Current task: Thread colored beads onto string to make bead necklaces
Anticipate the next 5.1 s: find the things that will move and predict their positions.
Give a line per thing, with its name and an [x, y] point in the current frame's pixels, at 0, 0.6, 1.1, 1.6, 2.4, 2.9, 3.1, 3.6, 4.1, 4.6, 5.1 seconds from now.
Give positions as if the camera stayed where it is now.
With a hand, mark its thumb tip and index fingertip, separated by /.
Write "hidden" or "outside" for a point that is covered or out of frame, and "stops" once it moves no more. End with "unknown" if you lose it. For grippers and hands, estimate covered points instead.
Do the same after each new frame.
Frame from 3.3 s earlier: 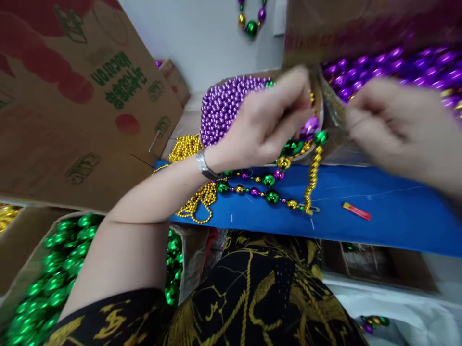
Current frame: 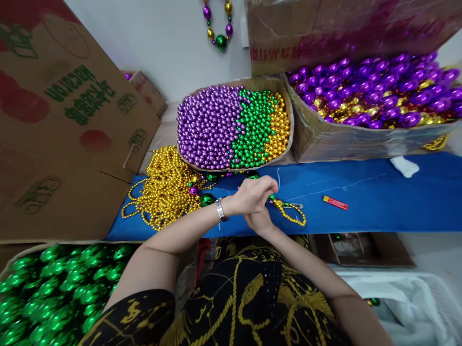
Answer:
purple, green and gold bead necklace: [266, 200] [258, 204] [251, 203] [249, 202] [250, 201] [249, 201] [245, 198] [255, 198] [254, 201] [252, 203] [256, 204]
left hand: [270, 190]/[272, 192] [263, 199]/[264, 201] [247, 189]/[253, 194] [251, 187]/[252, 193] [249, 185]/[250, 184] [252, 187]/[249, 189] [242, 184]/[241, 191] [254, 198]/[256, 202] [251, 198]/[249, 204] [251, 190]/[249, 198] [261, 191]/[260, 191]
right hand: [244, 209]/[243, 193] [270, 195]/[267, 197] [266, 182]/[268, 185] [260, 183]/[261, 185] [254, 183]/[254, 186] [257, 183]/[256, 185] [276, 167]/[276, 173] [274, 159]/[279, 164] [275, 159]/[280, 169] [282, 166]/[283, 175] [240, 171]/[245, 177]

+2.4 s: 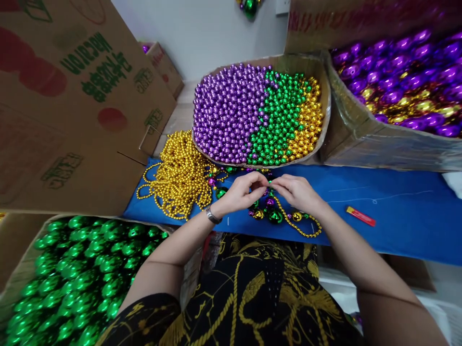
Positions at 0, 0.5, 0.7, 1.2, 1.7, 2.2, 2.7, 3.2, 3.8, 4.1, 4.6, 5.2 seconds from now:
purple, green and gold bead necklace: [266, 206] [265, 206] [261, 201] [272, 203] [271, 207] [268, 208] [273, 212] [270, 208] [265, 207] stops
left hand: [267, 189]/[268, 187] [270, 191]/[266, 191] [260, 187]/[257, 194] [273, 207]/[274, 211] [269, 205]/[265, 210] [269, 195]/[265, 202] [280, 197]/[278, 196] [271, 194]/[268, 197] [272, 186]/[267, 188] [272, 189]/[267, 186] [266, 185]/[273, 180] [263, 180]/[265, 177]
right hand: [272, 186]/[270, 188] [276, 186]/[273, 188] [300, 170]/[299, 177] [299, 160]/[304, 167] [301, 162]/[305, 174] [310, 172]/[308, 181] [261, 174]/[266, 181] [276, 189]/[268, 187] [272, 197]/[268, 197] [272, 192]/[268, 188] [269, 187]/[268, 187] [267, 181]/[263, 182]

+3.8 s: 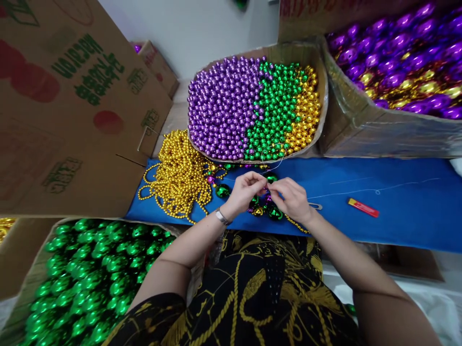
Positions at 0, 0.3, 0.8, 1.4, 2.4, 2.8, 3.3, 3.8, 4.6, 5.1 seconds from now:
purple, green and gold bead necklace: [263, 202] [265, 201] [266, 201] [265, 201] [263, 198] [264, 198] [265, 199] [274, 206] [284, 203] [278, 203]
small metal thread snips: [314, 206] [314, 206] [314, 206] [314, 206] [314, 206] [314, 206] [314, 206] [314, 206] [314, 206] [304, 203]
left hand: [269, 181]/[265, 183] [269, 183]/[265, 181] [263, 180]/[270, 175] [260, 175]/[262, 172] [260, 175]/[257, 171] [263, 179]/[258, 176] [262, 181]/[259, 178] [287, 197]/[285, 183] [290, 201]/[299, 187] [289, 201]/[294, 184]
right hand: [270, 192]/[266, 191] [270, 186]/[266, 183] [267, 182]/[266, 182] [265, 176]/[261, 178] [268, 174]/[270, 177] [283, 167]/[286, 172] [276, 176]/[278, 180] [290, 174]/[289, 181] [329, 151]/[321, 157] [315, 209]/[307, 208]

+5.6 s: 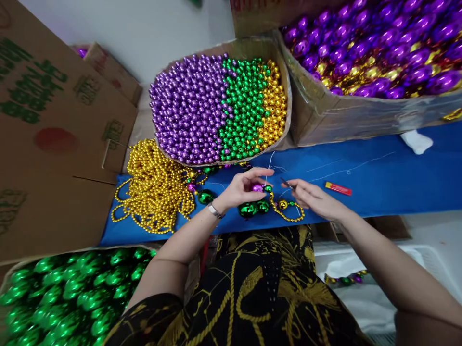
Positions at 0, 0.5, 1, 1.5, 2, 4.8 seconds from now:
small metal thread snips: [290, 185] [279, 189] [309, 196] stops
red and yellow lighter: [339, 188] [339, 188] [332, 186] [313, 183] [289, 182] [319, 181]
left hand: [267, 198]/[272, 174] [270, 201]/[279, 178] [270, 200]/[280, 174] [272, 199]/[286, 173] [270, 197]/[284, 168] unknown
right hand: [293, 188]/[282, 186] [282, 189]/[277, 195] [326, 192]/[322, 186] [316, 189]/[305, 177] [288, 183]/[281, 186] unknown

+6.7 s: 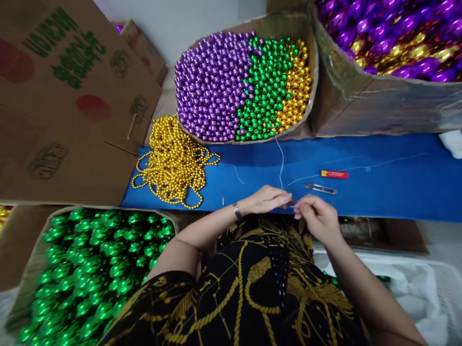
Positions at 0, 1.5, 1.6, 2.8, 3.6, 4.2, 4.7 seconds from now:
short white string offcut: [282, 168] [265, 183] [264, 183] hidden hidden hidden hidden
long thin white thread: [365, 167] [365, 167] [365, 167] [365, 167] [365, 167] [367, 165] [342, 162]
small gold bead strand: [209, 161] [209, 161] [209, 161] [209, 161] [216, 158] [223, 172] [221, 172]
left hand: [293, 199]/[296, 203] [259, 177]/[261, 174] [252, 171]/[253, 170] [230, 177]/[236, 174] [241, 166]/[238, 166] [273, 165]/[268, 169] [272, 163]/[271, 165]
right hand: [305, 203]/[302, 207] [324, 189]/[319, 183] [293, 188]/[288, 184] [453, 227]/[446, 233] [448, 218]/[446, 222] [303, 180]/[299, 179] [275, 166]/[275, 172]

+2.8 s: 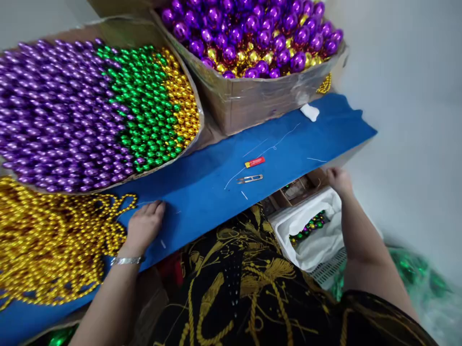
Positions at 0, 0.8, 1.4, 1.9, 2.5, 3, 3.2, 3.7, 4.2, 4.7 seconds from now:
long thin white thread: [271, 149] [271, 149] [271, 147] [246, 157] stops
small gold bead strand: [127, 202] [126, 202] [136, 218] [133, 220] [133, 222] [130, 223] [130, 225] [130, 226] [135, 225] [137, 223]
left hand: [160, 212]/[168, 205] [162, 197]/[160, 198] [190, 185]/[190, 188] [185, 184]/[190, 184] [191, 187]/[196, 190] [187, 191]/[190, 194] [189, 194]/[194, 193] [190, 198]/[196, 200] [190, 195]/[196, 197] [192, 192]/[196, 196]
right hand: [328, 166]/[327, 171] [324, 162]/[325, 164] [234, 178]/[232, 179] [192, 185]/[199, 187] [198, 189]/[202, 180] [198, 187]/[201, 191] [198, 200]/[196, 202] [197, 191]/[197, 192] [196, 197]/[193, 193] [195, 188]/[198, 190]

